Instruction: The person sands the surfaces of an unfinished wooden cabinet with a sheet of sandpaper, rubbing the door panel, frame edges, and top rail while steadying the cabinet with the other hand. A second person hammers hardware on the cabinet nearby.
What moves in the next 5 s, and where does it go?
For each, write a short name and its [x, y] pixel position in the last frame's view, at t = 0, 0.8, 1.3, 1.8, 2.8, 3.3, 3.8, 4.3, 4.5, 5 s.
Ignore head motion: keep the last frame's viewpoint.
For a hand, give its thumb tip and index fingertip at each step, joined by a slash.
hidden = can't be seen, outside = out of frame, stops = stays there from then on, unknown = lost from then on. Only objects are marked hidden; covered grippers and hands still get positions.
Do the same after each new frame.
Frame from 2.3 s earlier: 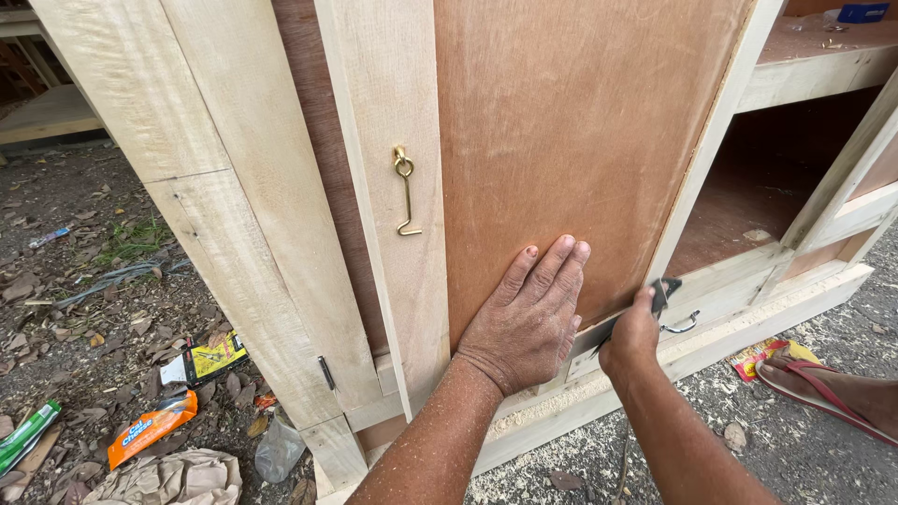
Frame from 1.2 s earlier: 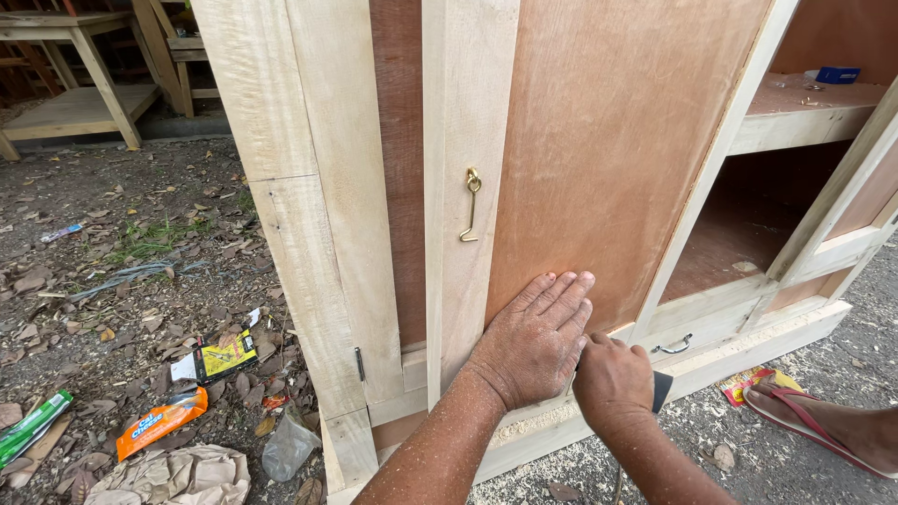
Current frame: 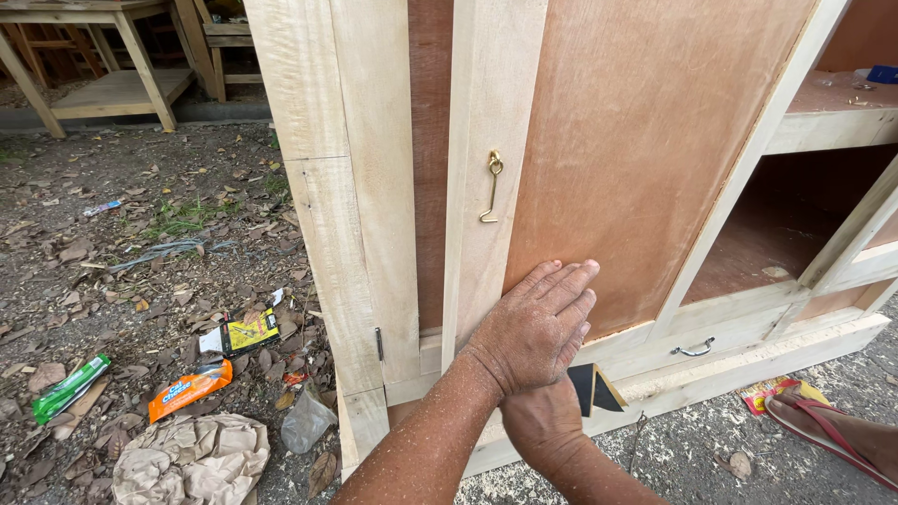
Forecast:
dark folded sandpaper sheet: [592, 389] [621, 377] [633, 368] [641, 364] [743, 340] [721, 348] [622, 377] [603, 363] [584, 374] [602, 361]
wooden cabinet door with brass hook: [624, 147] [627, 153] [632, 149] [627, 152] [627, 153] [621, 153] [639, 160] stops
left hand: [587, 330]/[590, 298] [497, 272]/[447, 233] [495, 273]/[444, 238] [487, 271]/[442, 239] [488, 275]/[438, 245] [485, 271]/[437, 244] [502, 286]/[469, 273] [502, 286]/[474, 277] stops
right hand: [509, 378]/[503, 352] [538, 377]/[533, 368] [554, 369]/[552, 363] [567, 362]/[556, 352] [667, 324]/[655, 321] [642, 326]/[630, 325] [639, 353]/[648, 348] [577, 339]/[609, 330] [556, 360]/[589, 349] [580, 350]/[609, 339]

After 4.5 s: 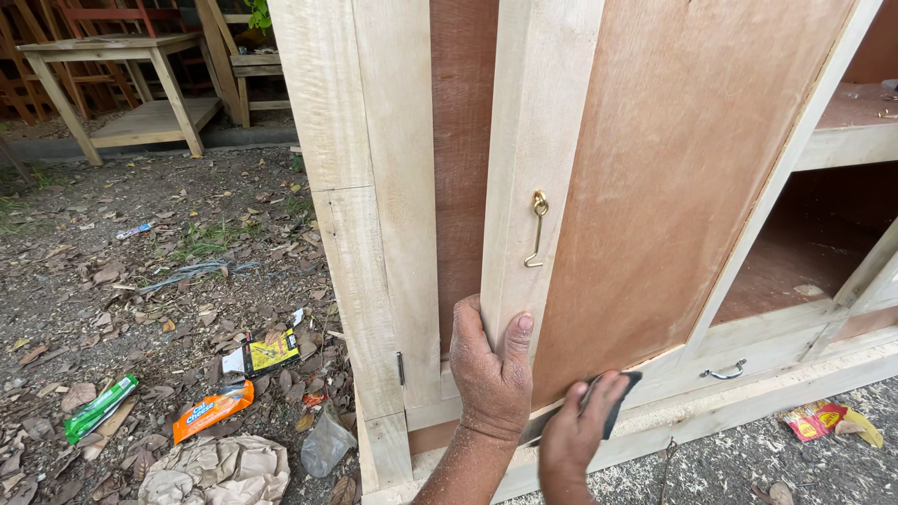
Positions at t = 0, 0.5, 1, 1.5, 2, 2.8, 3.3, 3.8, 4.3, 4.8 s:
dark folded sandpaper sheet: [609, 398] [628, 385] [642, 366] hidden hidden [573, 400] [617, 379] [610, 383] [551, 412] [614, 426]
wooden cabinet door with brass hook: [662, 182] [661, 187] [656, 185] [654, 183] [652, 184] [655, 182] [651, 181] [647, 181] [656, 183] [696, 184]
left hand: [524, 313]/[499, 303] [523, 309]/[498, 301] [514, 309]/[485, 296] [512, 302]/[487, 291] [515, 299]/[488, 291] [511, 303]/[487, 291] [507, 303]/[480, 291] [501, 300]/[476, 288] [515, 306]/[488, 305] [601, 357]/[578, 323]
right hand: [580, 383]/[613, 372] [604, 374]/[634, 362] [623, 355]/[649, 353] unknown

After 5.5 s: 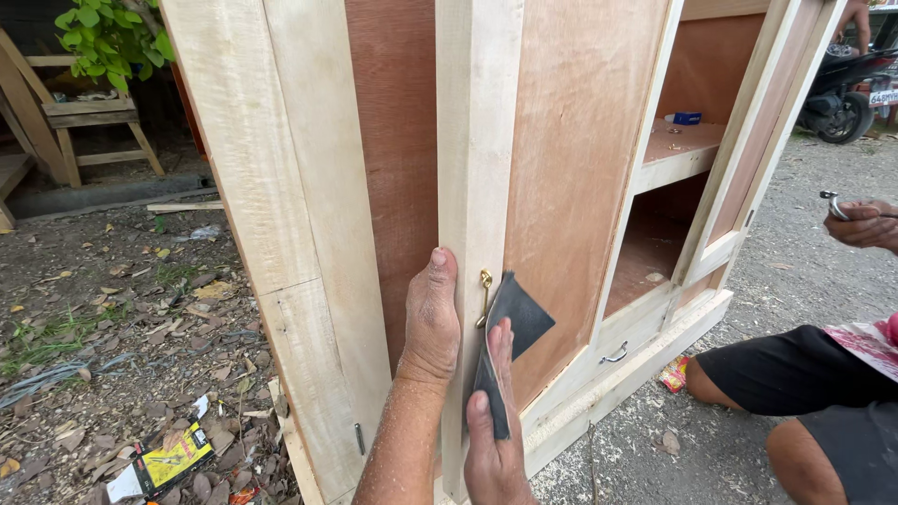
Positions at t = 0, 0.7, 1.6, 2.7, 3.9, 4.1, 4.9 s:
dark folded sandpaper sheet: [508, 337] [526, 362] [478, 355] [452, 438] [477, 447] [464, 460] [484, 439]
wooden cabinet door with brass hook: [558, 203] [571, 208] [548, 214] [545, 224] [505, 221] [504, 221] [487, 220]
left hand: [435, 250]/[481, 268] [458, 259]/[499, 271] [422, 234]/[468, 245] [408, 231]/[419, 242] [360, 327]/[374, 334] [362, 326]/[372, 331] [366, 352]/[371, 357]
right hand: [482, 401]/[499, 348] [492, 401]/[515, 351] [462, 422]/[467, 369] [454, 477]/[420, 458] [502, 481]/[460, 476] [487, 485]/[446, 484] [499, 465]/[462, 471]

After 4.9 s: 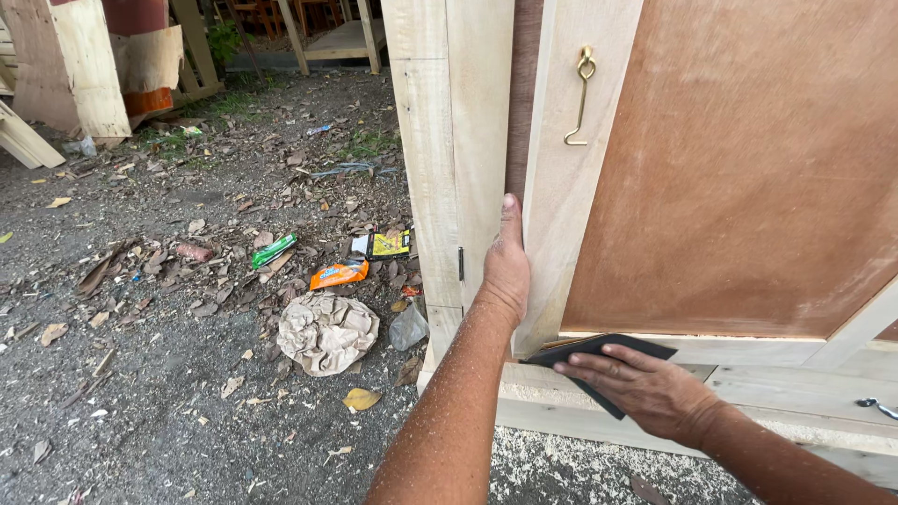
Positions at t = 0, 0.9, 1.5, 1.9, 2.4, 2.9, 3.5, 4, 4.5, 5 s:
dark folded sandpaper sheet: [600, 362] [570, 360] [616, 362] [578, 362] [578, 360] [572, 358] [611, 359] [595, 354] [610, 359] [615, 360]
left hand: [507, 199]/[526, 222] [509, 195]/[525, 217] [515, 196]/[540, 218] [514, 194]/[530, 220] [516, 194]/[532, 213] [520, 196]/[547, 220] [517, 199]/[544, 225] [518, 195]/[542, 222] [520, 197]/[544, 223] [519, 196]/[533, 223]
right hand: [604, 397]/[558, 372] [587, 403]/[539, 377] [621, 399]/[567, 368] [595, 400]/[537, 375] [590, 395]/[532, 367] [595, 394]/[535, 366] [624, 394]/[567, 360] [601, 386]/[541, 350] [620, 393]/[563, 361] [625, 393]/[570, 367]

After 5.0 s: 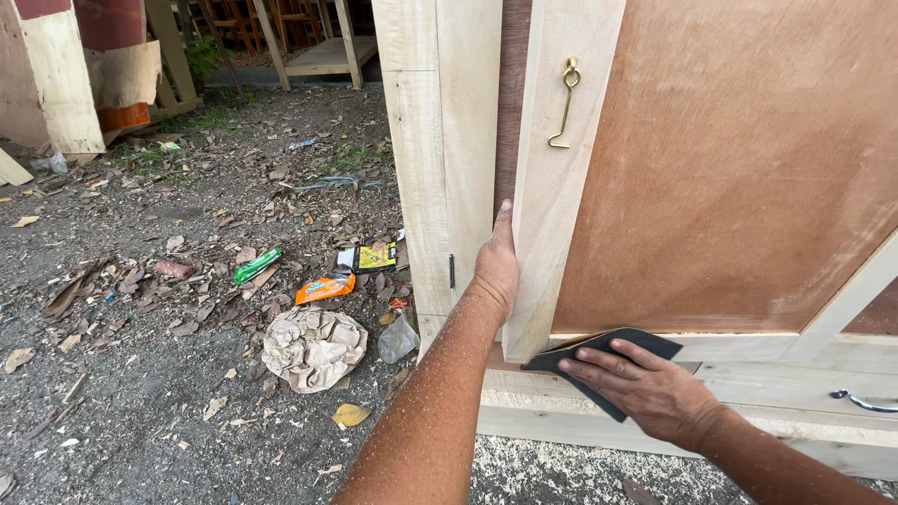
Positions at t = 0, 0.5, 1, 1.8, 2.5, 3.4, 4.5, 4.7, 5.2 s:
dark folded sandpaper sheet: [603, 362] [581, 361] [611, 363] [568, 362] [657, 362] [887, 320] [709, 356] [690, 360] [743, 352]
wooden cabinet door with brass hook: [732, 101] [730, 98] [730, 94] [724, 92] [715, 89] [727, 83] [753, 98] stops
right hand: [614, 394]/[560, 370] [588, 395]/[534, 368] [617, 392]/[564, 370] [591, 395]/[540, 371] [676, 386]/[616, 364] [813, 349]/[873, 302] [667, 329]/[705, 335] [646, 339]/[688, 340] [702, 334]/[740, 332]

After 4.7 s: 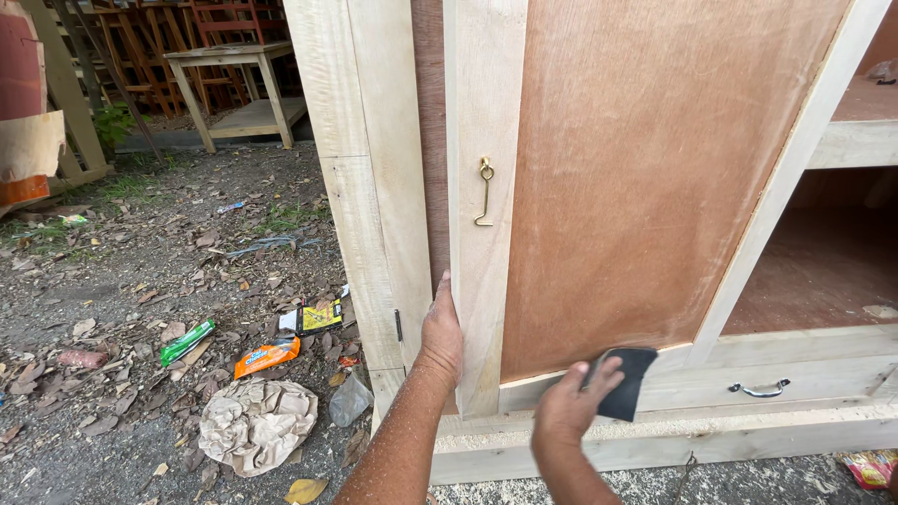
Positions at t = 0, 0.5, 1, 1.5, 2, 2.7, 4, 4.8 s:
dark folded sandpaper sheet: [622, 382] [661, 368] [547, 372] [568, 306] [591, 294] [584, 208] [586, 195] [613, 23]
wooden cabinet door with brass hook: [636, 160] [634, 159] [637, 162] [643, 161] [645, 166] [644, 167] [649, 171] [656, 149]
left hand: [444, 274]/[468, 283] [444, 274]/[460, 285] [448, 275]/[470, 280] [451, 278]/[470, 286] [452, 277]/[480, 288] [450, 279]/[476, 289] [448, 218]/[493, 227] [500, 91]/[435, 32]
right hand: [583, 368]/[617, 363] [627, 356]/[657, 350] [495, 404]/[512, 360] [508, 355]/[526, 313] [531, 339]/[547, 295] [511, 261]/[527, 213] [519, 250]/[527, 195] [537, 112]/[539, 33]

